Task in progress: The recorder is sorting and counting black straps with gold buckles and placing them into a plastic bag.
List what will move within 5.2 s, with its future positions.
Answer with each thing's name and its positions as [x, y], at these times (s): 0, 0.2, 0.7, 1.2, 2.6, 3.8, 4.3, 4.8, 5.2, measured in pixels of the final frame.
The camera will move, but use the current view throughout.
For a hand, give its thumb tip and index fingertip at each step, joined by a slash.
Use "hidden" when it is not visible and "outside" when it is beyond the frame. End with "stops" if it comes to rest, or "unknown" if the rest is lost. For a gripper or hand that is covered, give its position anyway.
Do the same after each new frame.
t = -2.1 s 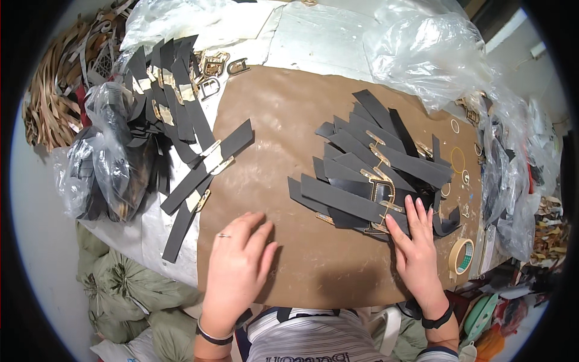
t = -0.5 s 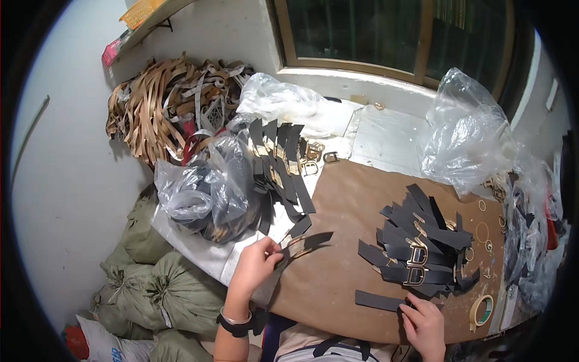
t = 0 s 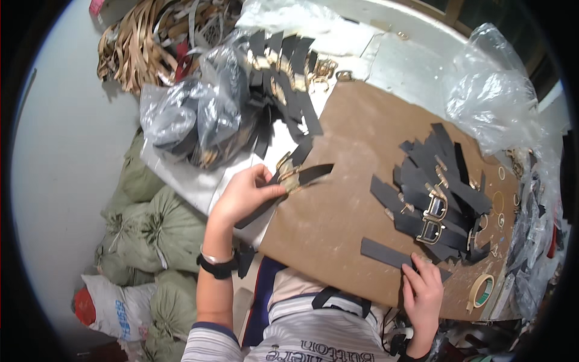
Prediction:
taped bundle of black straps: [284, 185] [284, 186] [325, 176] [310, 98] [314, 109] stops
single black strap with gold buckle: [405, 262] [403, 259] [406, 262] [406, 257] [423, 253] [423, 253] [414, 242] [411, 273] [405, 268]
pile of black straps with gold buckles: [436, 196] [436, 196] [436, 196] [436, 196] [424, 188] [459, 191] [437, 185] stops
left hand: [283, 193]/[266, 185] [280, 193]/[278, 179] [318, 183]/[323, 160] [311, 100]/[305, 85] [380, 288]/[377, 264] [423, 201]/[444, 164] [373, 229]/[380, 217] [379, 271]/[384, 265] [378, 268]/[388, 257]
right hand: [408, 278]/[409, 266] [406, 278]/[407, 266] [410, 280]/[410, 268] [419, 287]/[420, 271] [437, 200]/[446, 166] [439, 262]/[437, 236] [423, 245]/[414, 229] [447, 275]/[443, 261] [518, 195]/[518, 182]

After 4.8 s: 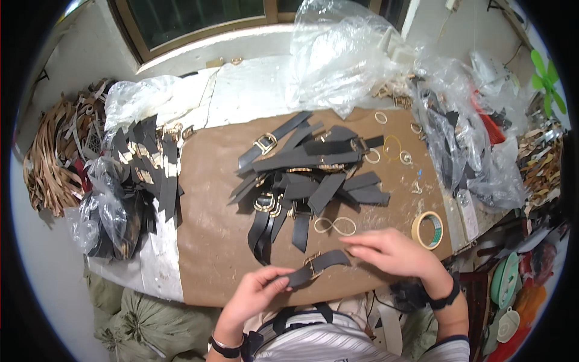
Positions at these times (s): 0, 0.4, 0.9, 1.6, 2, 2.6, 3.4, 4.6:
single black strap with gold buckle: [309, 269] [299, 268] [297, 278] [305, 273] [305, 276] [307, 277] [329, 267] [335, 255]
empty clear plastic bag: [342, 59] [342, 59] [331, 59] [315, 39] [315, 44] [317, 53] [358, 26] [344, 69]
left hand: [286, 279]/[292, 272] [282, 277]/[288, 263] [266, 282]/[275, 274] [261, 274]/[271, 270] [261, 273]/[271, 268] [262, 275]/[272, 269] [275, 268]/[285, 258] [159, 243]/[136, 231]
right hand: [356, 251]/[347, 239] [401, 127]/[395, 115] [359, 59]/[356, 62] [371, 34]/[357, 40] [371, 32]/[345, 41] [347, 32]/[341, 39] [381, 16]/[371, 14] [434, 205]/[427, 190]

